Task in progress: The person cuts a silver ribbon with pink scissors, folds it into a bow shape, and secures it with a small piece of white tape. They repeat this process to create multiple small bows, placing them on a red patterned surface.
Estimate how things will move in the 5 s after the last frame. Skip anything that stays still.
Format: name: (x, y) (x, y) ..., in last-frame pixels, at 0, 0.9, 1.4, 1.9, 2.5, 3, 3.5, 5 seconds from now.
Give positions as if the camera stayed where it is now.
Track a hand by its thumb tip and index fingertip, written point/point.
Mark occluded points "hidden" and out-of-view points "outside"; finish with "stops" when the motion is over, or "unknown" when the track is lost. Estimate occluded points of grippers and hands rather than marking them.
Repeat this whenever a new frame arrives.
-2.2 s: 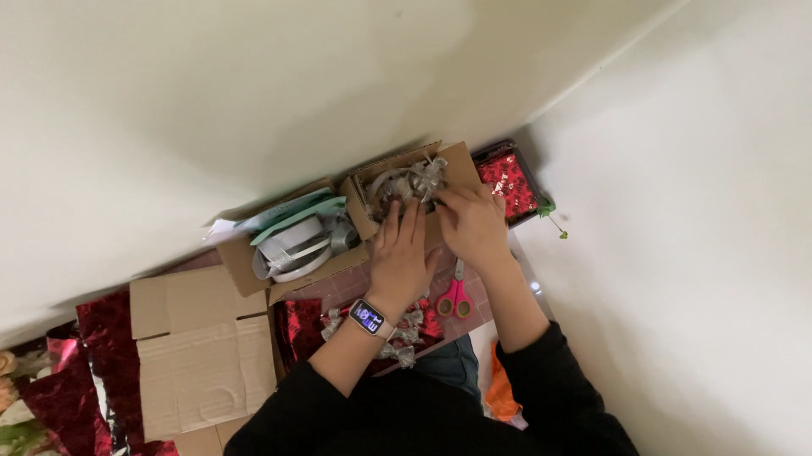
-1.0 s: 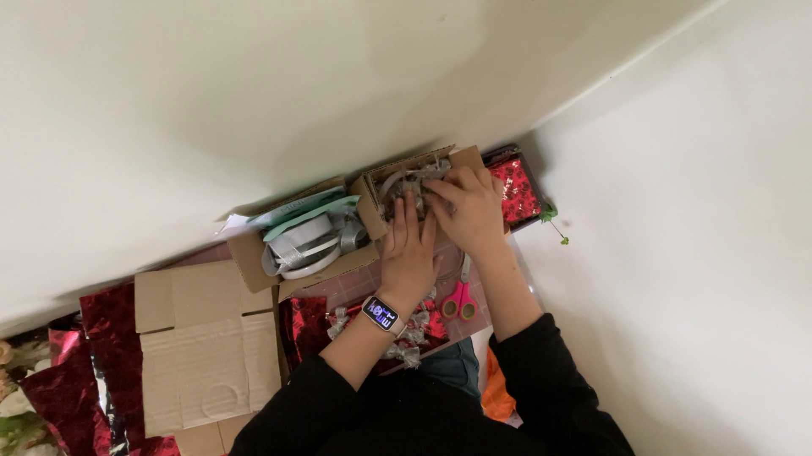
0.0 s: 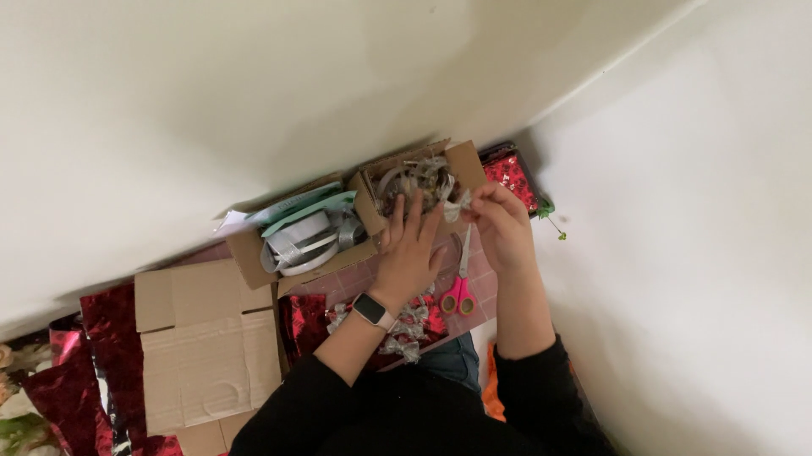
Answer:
small silver ribbon piece: (457, 205) (363, 345) (379, 375) (381, 407) (371, 398) (370, 395) (368, 387) (349, 393)
left hand: (443, 246)/(439, 203) (365, 350)/(363, 336) (364, 391)/(362, 388) (368, 398)/(365, 393) (372, 414)/(365, 416) (360, 401)/(360, 404) (357, 387)/(355, 380) (363, 407)/(362, 404)
right hand: (474, 201)/(473, 197) (375, 343)/(372, 334) (421, 348)/(416, 349) (404, 397)/(403, 382) (374, 400)/(377, 384) (382, 389)/(388, 379) (377, 399)/(375, 396) (365, 405)/(364, 404)

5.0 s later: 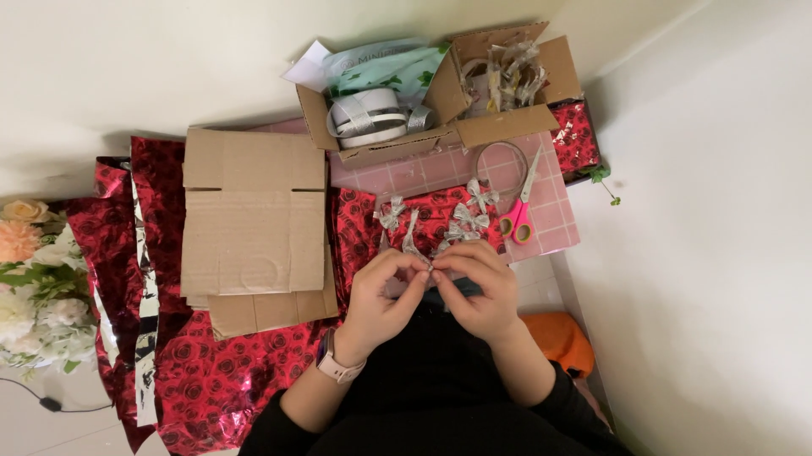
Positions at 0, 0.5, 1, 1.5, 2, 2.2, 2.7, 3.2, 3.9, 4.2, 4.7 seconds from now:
small silver ribbon piece: (417, 252) (418, 255) (419, 253) (431, 253) (428, 256) (424, 254) (436, 253) (436, 231) (446, 237) (438, 228) (428, 223)
left hand: (429, 272)/(430, 266) (433, 275)/(431, 269) (424, 271)/(424, 269) (430, 276)/(433, 266) (431, 284)/(435, 276) (433, 286)/(433, 278) (432, 273)/(429, 266) (429, 245)/(428, 234) (435, 245)/(430, 239) (430, 246)/(427, 242) (431, 252)/(424, 245)
right hand: (432, 269)/(433, 265) (435, 270)/(434, 266) (431, 271)/(435, 271) (438, 273)/(442, 278) (441, 281)/(447, 283) (440, 280)/(447, 287) (439, 273)/(446, 275) (456, 244)/(459, 250) (446, 246)/(445, 242) (443, 250)/(439, 246) (437, 246)/(437, 250)

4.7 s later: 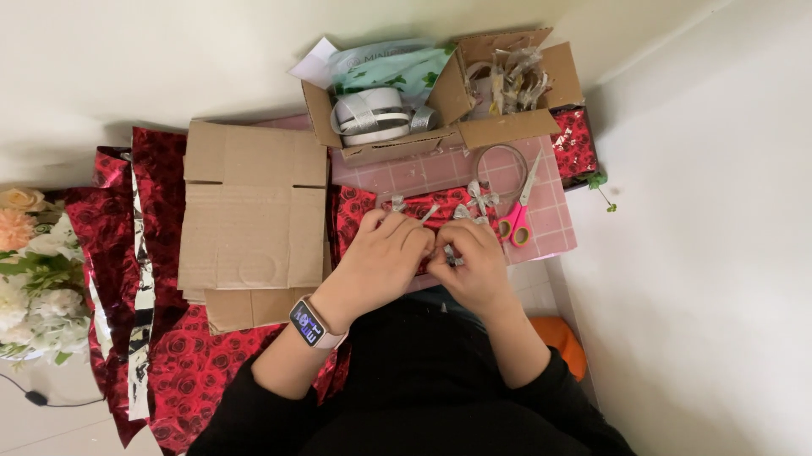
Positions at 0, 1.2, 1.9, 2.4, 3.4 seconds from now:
small silver ribbon piece: (430, 220) (435, 233) (446, 256) (441, 283) (447, 263)
left hand: (432, 249)/(425, 243) (430, 260)/(438, 258) (437, 273)/(445, 274) (437, 277)/(436, 272) (448, 286)/(448, 276)
right hand: (437, 244)/(438, 248) (443, 252)/(445, 257) (445, 274)/(446, 278) (437, 280)/(443, 282) (450, 275)/(452, 271)

